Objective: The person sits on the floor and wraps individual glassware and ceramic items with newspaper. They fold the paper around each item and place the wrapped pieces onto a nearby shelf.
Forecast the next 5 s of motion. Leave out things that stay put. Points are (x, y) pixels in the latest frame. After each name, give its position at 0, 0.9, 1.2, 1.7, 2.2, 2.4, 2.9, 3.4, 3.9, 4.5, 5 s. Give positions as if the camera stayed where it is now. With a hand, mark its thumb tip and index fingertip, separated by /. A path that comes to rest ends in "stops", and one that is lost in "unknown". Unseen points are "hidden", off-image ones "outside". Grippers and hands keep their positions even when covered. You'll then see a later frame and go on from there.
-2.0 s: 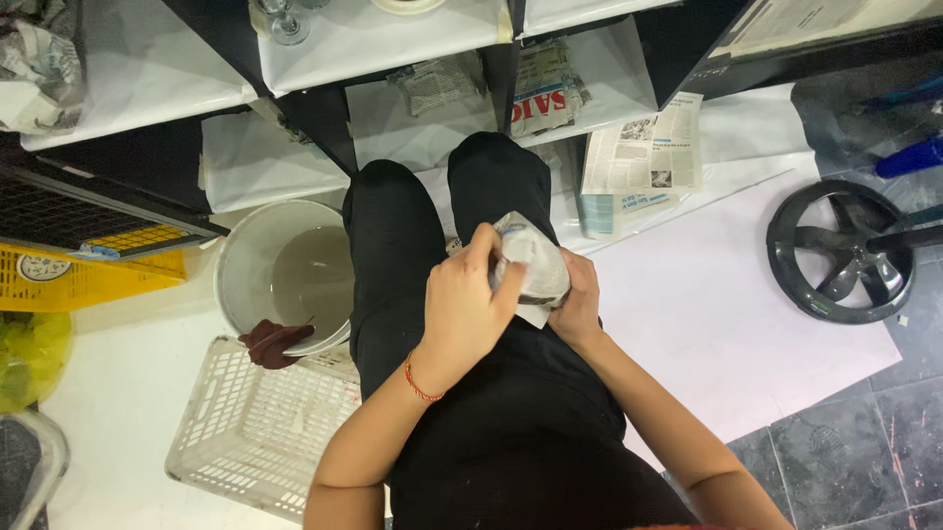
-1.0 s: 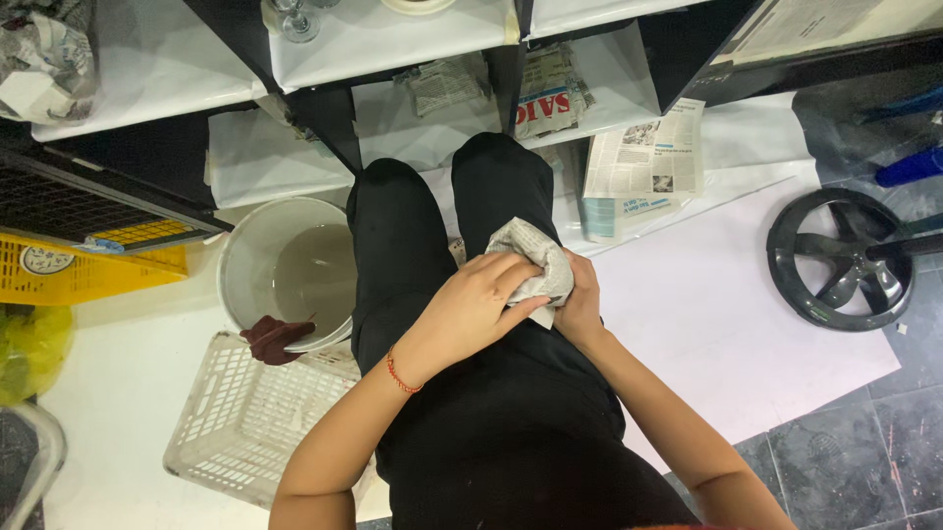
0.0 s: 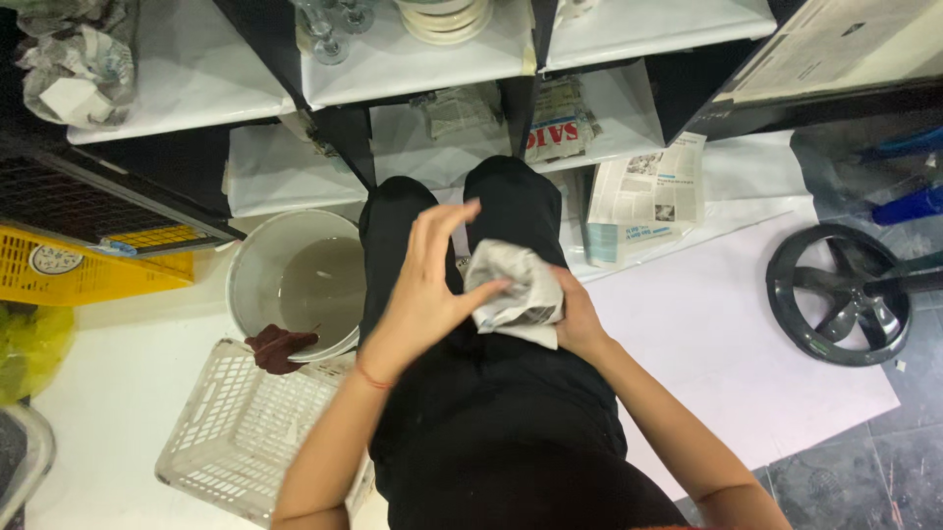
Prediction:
tall newspaper-wrapped glass: (514, 290) (320, 246) (254, 204) (238, 138) hidden hidden hidden (257, 169) (231, 182) (226, 169) (234, 156)
left hand: (503, 280)/(486, 229) (344, 258)/(339, 232) (275, 198)/(258, 194) (266, 130)/(206, 134) (189, 89)/(185, 85) (189, 102)/(200, 98) (196, 105)/(190, 102) (275, 157)/(244, 157) (249, 186)/(238, 180) (255, 179)/(225, 178) (303, 172)/(309, 154)
right hand: (517, 321)/(533, 267) (357, 267)/(356, 226) (317, 231)/(312, 198) (277, 169)/(261, 122) (279, 147)/(273, 131) (274, 143)/(271, 131) (292, 144)/(286, 131) (280, 138)/(276, 126) (240, 162)/(240, 156) (241, 155)/(224, 140) (309, 188)/(282, 159)

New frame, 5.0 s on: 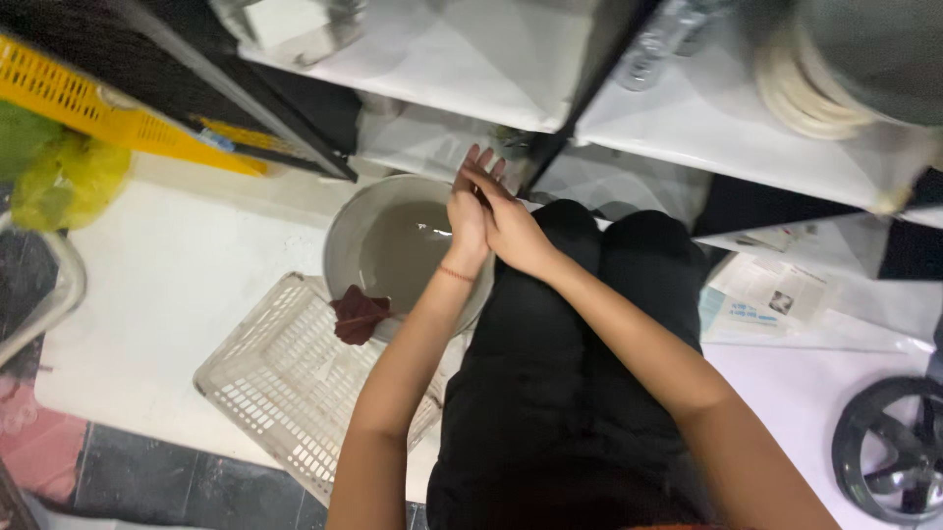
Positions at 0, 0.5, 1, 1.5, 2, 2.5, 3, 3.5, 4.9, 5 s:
newspaper sheet with blue headlines: (775, 227) (775, 227) (768, 246) (778, 244) (782, 227) (774, 228) (856, 285) (812, 345) (747, 391) (740, 385)
left hand: (464, 168)/(476, 146) (773, 318)/(783, 282) (750, 311)/(739, 279) (762, 312)/(751, 263) (753, 284)/(757, 242) (743, 282)/(742, 257) (899, 382)/(900, 304) (805, 373)/(796, 365) (787, 425)/(788, 402) (773, 415)/(773, 392)
right hand: (479, 211)/(466, 167) (777, 339)/(777, 315) (786, 283)/(832, 278) (847, 289)/(833, 291) (804, 276)/(895, 260) (842, 258)/(852, 253) (932, 358)/(932, 336) (942, 443)/(921, 425) (840, 490)/(903, 489) (864, 492)/(922, 487)

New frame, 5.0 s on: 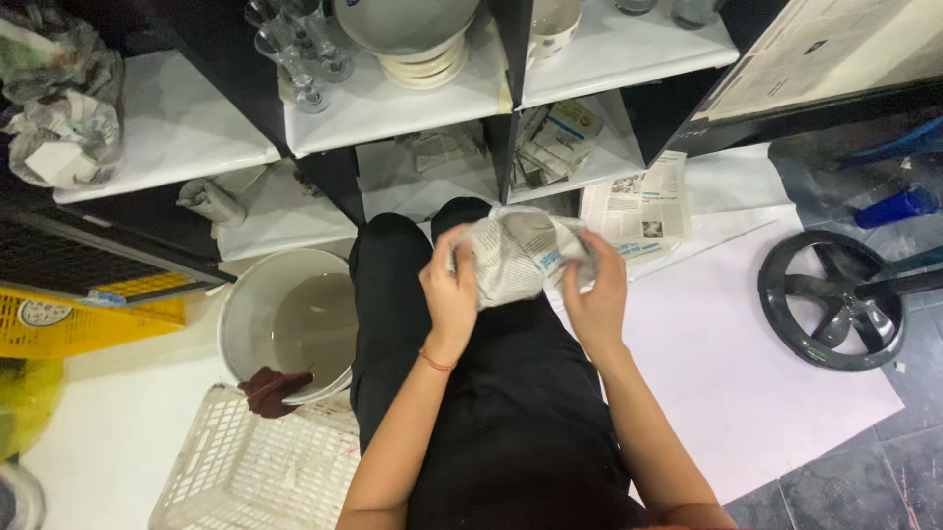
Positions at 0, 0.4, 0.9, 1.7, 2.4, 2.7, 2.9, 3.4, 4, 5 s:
white floral teacup: (553, 24) (553, 24) (553, 24) (553, 24) (570, 37) (671, 112) (587, 228) (555, 272) (536, 281) (523, 306)
newspaper sheet with blue headlines: (516, 255) (483, 257) (486, 266) (508, 263) (527, 217) (536, 191) (551, 164) (515, 230) (462, 221) (479, 261)
left hand: (467, 242)/(469, 230) (450, 269)/(431, 240) (433, 291)/(410, 229) (516, 222)/(500, 205) (529, 196)/(521, 195) (517, 179)/(531, 188) (519, 227)/(527, 208) (478, 235)/(520, 229) (509, 282)/(503, 258) (509, 304)/(492, 247)
right hand: (569, 262)/(581, 234) (576, 250)/(576, 235) (590, 253)/(588, 256) (555, 267)/(603, 227) (567, 78)/(578, 57) (665, 158)/(676, 146) (598, 266)/(610, 252) (585, 295)/(585, 281) (509, 358)/(559, 271) (521, 366)/(539, 254)

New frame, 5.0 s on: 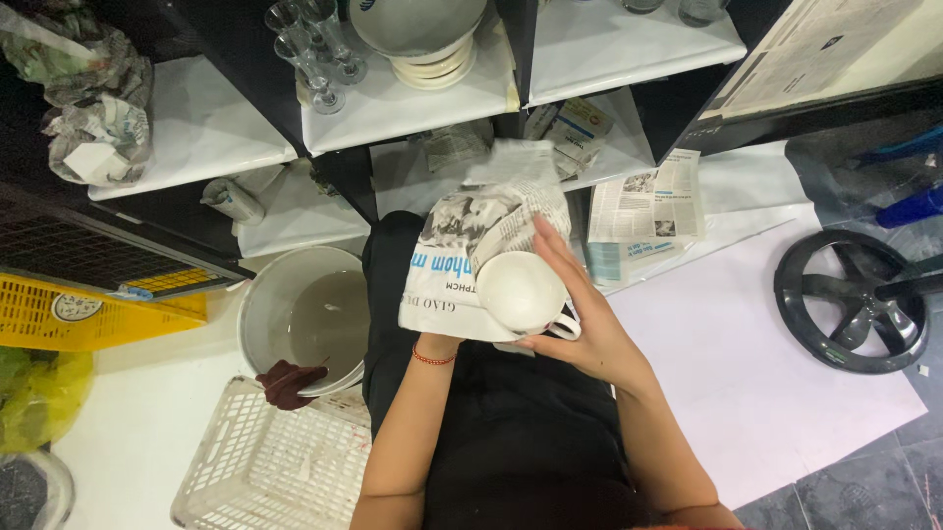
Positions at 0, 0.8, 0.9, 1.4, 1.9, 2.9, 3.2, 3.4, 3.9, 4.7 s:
white floral teacup: (522, 293) (511, 298) (507, 296) (518, 267) (512, 267) (531, 265) (553, 268) (548, 262) (542, 263) (523, 262)
newspaper sheet with blue headlines: (479, 250) (548, 246) (546, 246) (529, 234) (522, 266) (523, 269) (514, 273) (462, 252) (459, 257) (494, 232)
left hand: (508, 292)/(491, 236) (482, 318)/(517, 267) (483, 313)/(515, 265) (519, 303)/(516, 269) (517, 304)/(516, 238) (550, 296)/(543, 265) (510, 297)/(522, 284) (452, 281)/(491, 253) (506, 274)/(507, 262) (517, 281)/(511, 261)
right hand: (517, 349)/(533, 239) (596, 276)/(582, 242) (595, 267)/(597, 230) (592, 303)/(618, 258) (555, 304)/(588, 249) (589, 274)/(597, 258) (600, 274)/(599, 280) (598, 276)/(596, 281) (590, 287)/(575, 284) (518, 300)/(564, 264)

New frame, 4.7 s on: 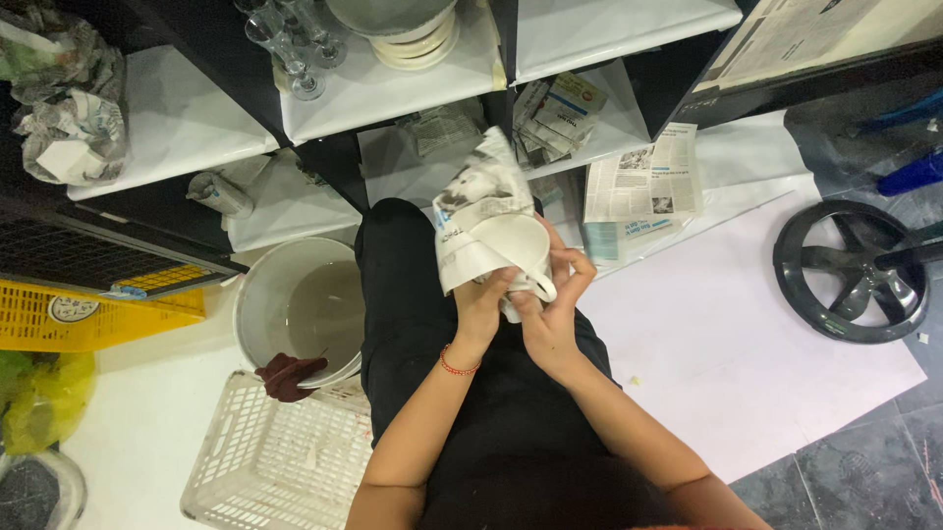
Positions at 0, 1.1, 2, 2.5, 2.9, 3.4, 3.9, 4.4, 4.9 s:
white floral teacup: (514, 250) (520, 265) (514, 274) (546, 283) (547, 278) (537, 281) (500, 269) (406, 269) (343, 277)
newspaper sheet with blue headlines: (483, 221) (523, 256) (514, 267) (531, 288) (544, 277) (537, 280) (505, 266) (416, 267) (352, 276)
left hand: (509, 270)/(503, 249) (542, 288)/(531, 257) (538, 313)/(512, 238) (558, 345)/(535, 269) (528, 286)/(524, 267) (539, 284)/(529, 273) (526, 296)/(515, 276) (426, 304)/(421, 288) (378, 302)/(355, 286)
right hand: (509, 291)/(556, 251) (601, 246)/(614, 226) (545, 290)/(550, 257) (566, 292)/(545, 238) (562, 292)/(550, 230) (550, 296)/(531, 240) (528, 281)/(501, 233) (440, 269)/(407, 231) (368, 267)/(336, 248)

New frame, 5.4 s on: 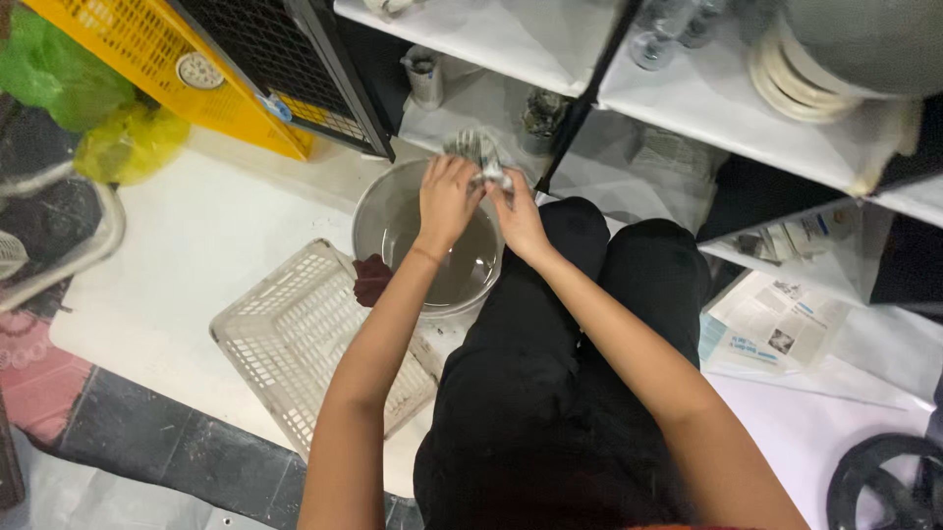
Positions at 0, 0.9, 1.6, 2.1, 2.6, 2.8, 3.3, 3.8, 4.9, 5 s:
white floral teacup: (471, 158) (463, 124) (464, 116) stops
newspaper sheet with blue headlines: (471, 158) (462, 124) (472, 120) stops
newspaper sheet with green and red print: (807, 233) (807, 233) (807, 233) (807, 233) (780, 265) (832, 271) (871, 392) (811, 411) (785, 335) (793, 333)
left hand: (484, 193)/(477, 175) (469, 140)/(466, 125) (490, 157)/(487, 128) (712, 274)/(709, 273) (796, 298)/(807, 295) (804, 283)/(803, 239) (843, 423)/(910, 363) (796, 346)/(779, 354) (849, 327)/(886, 298) (858, 333)/(902, 296)
right hand: (489, 187)/(497, 169) (484, 144)/(488, 142) (503, 175)/(508, 150) (712, 283)/(699, 285) (810, 269)/(825, 262) (860, 290)/(869, 289) (916, 415)/(870, 377) (875, 498)/(860, 498) outside outside

